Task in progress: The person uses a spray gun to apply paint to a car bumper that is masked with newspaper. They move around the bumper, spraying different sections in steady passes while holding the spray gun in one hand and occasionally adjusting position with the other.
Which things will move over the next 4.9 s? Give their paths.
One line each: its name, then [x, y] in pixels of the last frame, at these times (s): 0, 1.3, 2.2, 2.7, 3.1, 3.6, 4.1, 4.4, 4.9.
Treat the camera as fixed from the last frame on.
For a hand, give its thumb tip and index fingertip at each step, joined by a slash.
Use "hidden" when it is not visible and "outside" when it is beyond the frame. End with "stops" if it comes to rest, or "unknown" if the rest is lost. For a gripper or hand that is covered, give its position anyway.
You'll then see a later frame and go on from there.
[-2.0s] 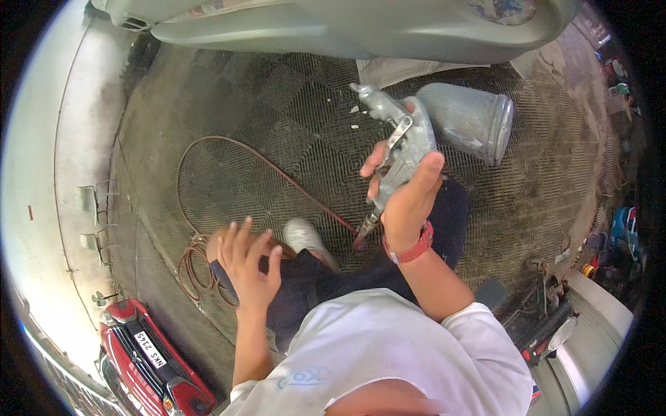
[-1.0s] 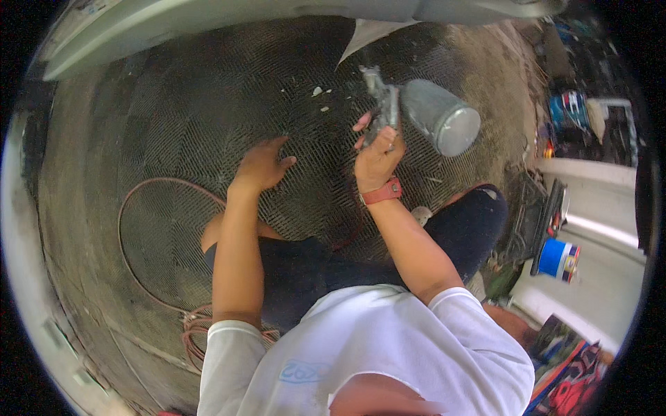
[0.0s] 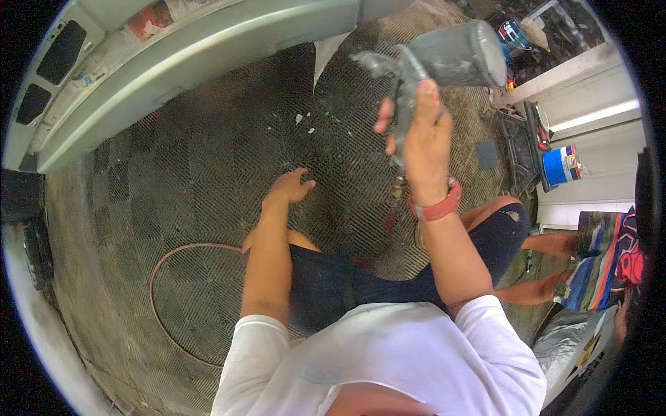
silver paint spray gun with cup and red air hose: [427, 62] [377, 13] [400, 48] [419, 62] [412, 42] [429, 55] [330, 32] [201, 103] [57, 239]
left hand: [314, 183]/[303, 169] [320, 176]/[311, 161] [312, 179]/[305, 164] [312, 182]/[304, 167] [305, 182]/[296, 168] [290, 196]/[274, 183] [352, 312]/[331, 296] [337, 412]/[315, 403] outside
right hand: [424, 79]/[388, 90] outside [337, 46]/[368, 25] [386, 60]/[347, 62] [383, 60]/[336, 65] [417, 68]/[389, 49] [317, 75]/[289, 52] [152, 168]/[185, 123] [62, 270]/[61, 228]

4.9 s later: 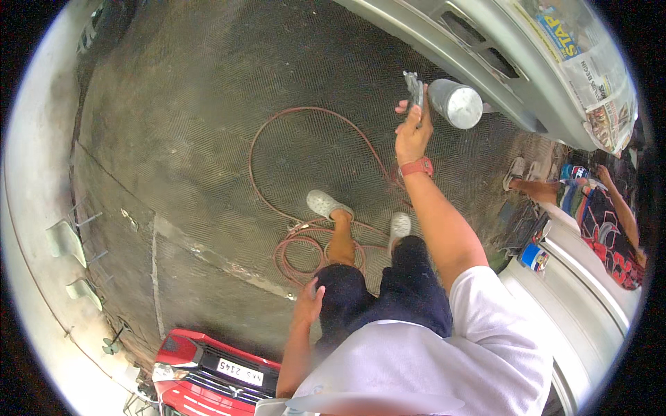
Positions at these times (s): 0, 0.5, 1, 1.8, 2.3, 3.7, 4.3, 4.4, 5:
silver paint spray gun with cup and red air hose: [438, 100] [370, 28] [337, 1] outside outside [314, 20] [317, 28] [325, 37] [304, 31]
left hand: [324, 286]/[316, 278] [268, 275]/[266, 271] [219, 214]/[211, 199] [206, 198]/[204, 173] [207, 191]/[206, 167] [202, 199]/[202, 176] [192, 193]/[194, 172] [192, 193]/[194, 172] [193, 201]/[195, 181]
right hand: [414, 104]/[424, 86] [348, 24]/[342, 24] outside outside [360, 1]/outside [285, 17]/[305, 12] [297, 23]/[298, 26] [306, 29]/[310, 32] [284, 24]/[303, 20]

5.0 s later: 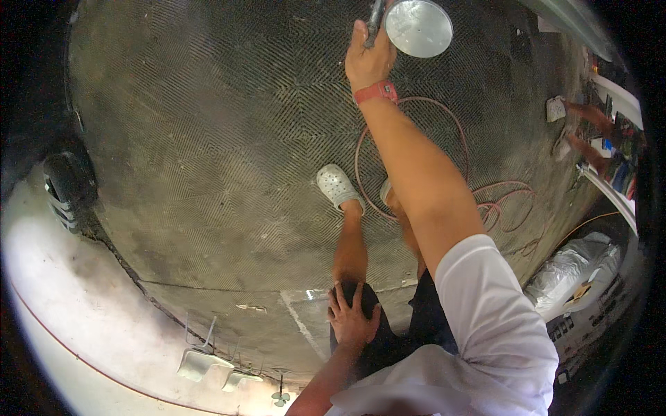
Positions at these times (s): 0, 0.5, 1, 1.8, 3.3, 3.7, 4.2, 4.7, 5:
silver paint spray gun with cup and red air hose: [404, 23] [374, 22] [431, 56] [561, 116] [589, 104] [546, 121] outside [344, 10] outside
left hand: [379, 306]/[359, 283] [384, 306]/[364, 285] [385, 305]/[365, 284] [378, 299]/[360, 277] [385, 308]/[364, 292] [313, 289]/[296, 271] [277, 304]/[271, 287] [276, 294]/[266, 280] [254, 282]/[244, 267]
right hand: [353, 21]/[382, 3] [323, 35]/[344, 8] [370, 68]/[403, 24] [557, 117]/[540, 88] [588, 101]/[571, 89] [532, 116]/[504, 93] [270, 3]/[259, 16] [293, 14]/outside outside

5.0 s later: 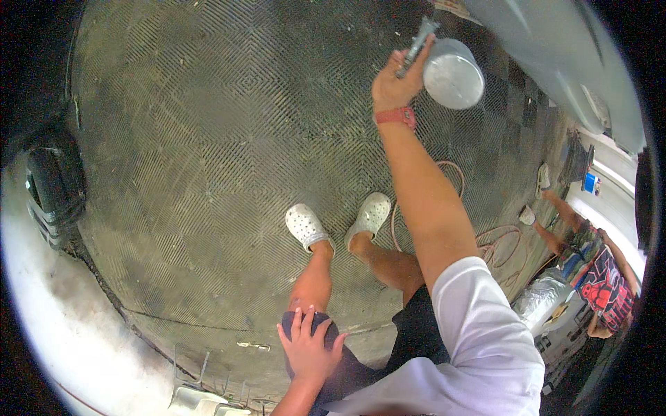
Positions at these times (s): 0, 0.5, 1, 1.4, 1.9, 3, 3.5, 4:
silver paint spray gun with cup and red air hose: [439, 64] [418, 27] [500, 152] [512, 100] [570, 201] [569, 112] [539, 94] [591, 127]
left hand: [344, 336]/[329, 323] [343, 344]/[328, 332] [356, 349]/[342, 337] [357, 347]/[344, 336] [355, 341]/[337, 326] [285, 352]/[266, 333] [165, 329]/[161, 314] [156, 315]/[155, 294]
right hand: [391, 48]/[431, 37] [351, 25]/[389, 1] [479, 136]/[449, 123] [503, 111]/[470, 74] [566, 198]/[536, 167] [534, 69]/[562, 65] [490, 1]/[515, 32] [580, 66]/[547, 60]

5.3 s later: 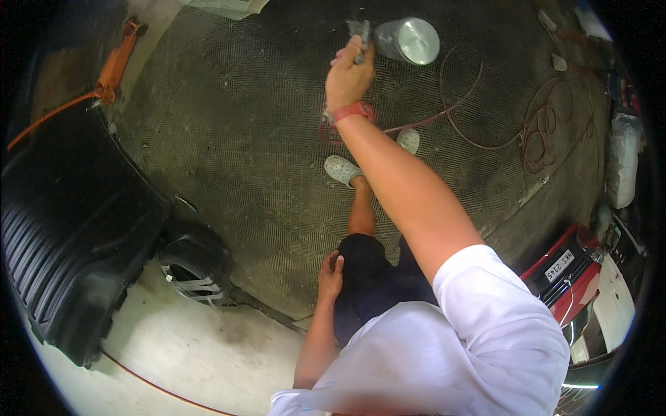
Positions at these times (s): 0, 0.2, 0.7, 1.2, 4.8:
silver paint spray gun with cup and red air hose: [388, 40] [343, 18] [394, 58] [326, 10] hidden
left hand: [341, 256]/[334, 252] [334, 257]/[329, 252] [326, 257]/[322, 253] [312, 255]/[308, 249] unknown
right hand: [352, 39]/[360, 35] [308, 24]/[311, 25] [352, 53]/[348, 52] [286, 27]/[293, 17] unknown

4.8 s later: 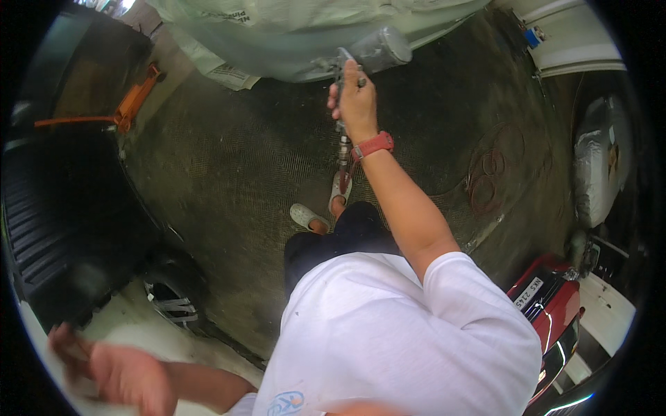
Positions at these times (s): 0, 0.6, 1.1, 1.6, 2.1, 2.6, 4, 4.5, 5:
silver paint spray gun with cup and red air hose: [364, 55] [475, 64] [436, 90] [459, 79] [435, 88] [445, 89] [330, 95] [255, 74] [230, 61]
right hand: [348, 61]/[335, 77] [467, 61]/[450, 69] [420, 104]/[409, 106] [448, 80]/[434, 85] [420, 99]/[415, 98] [427, 95]/[421, 96] [309, 98]/[298, 112] [234, 80]/[237, 89] [210, 65]/[214, 76]

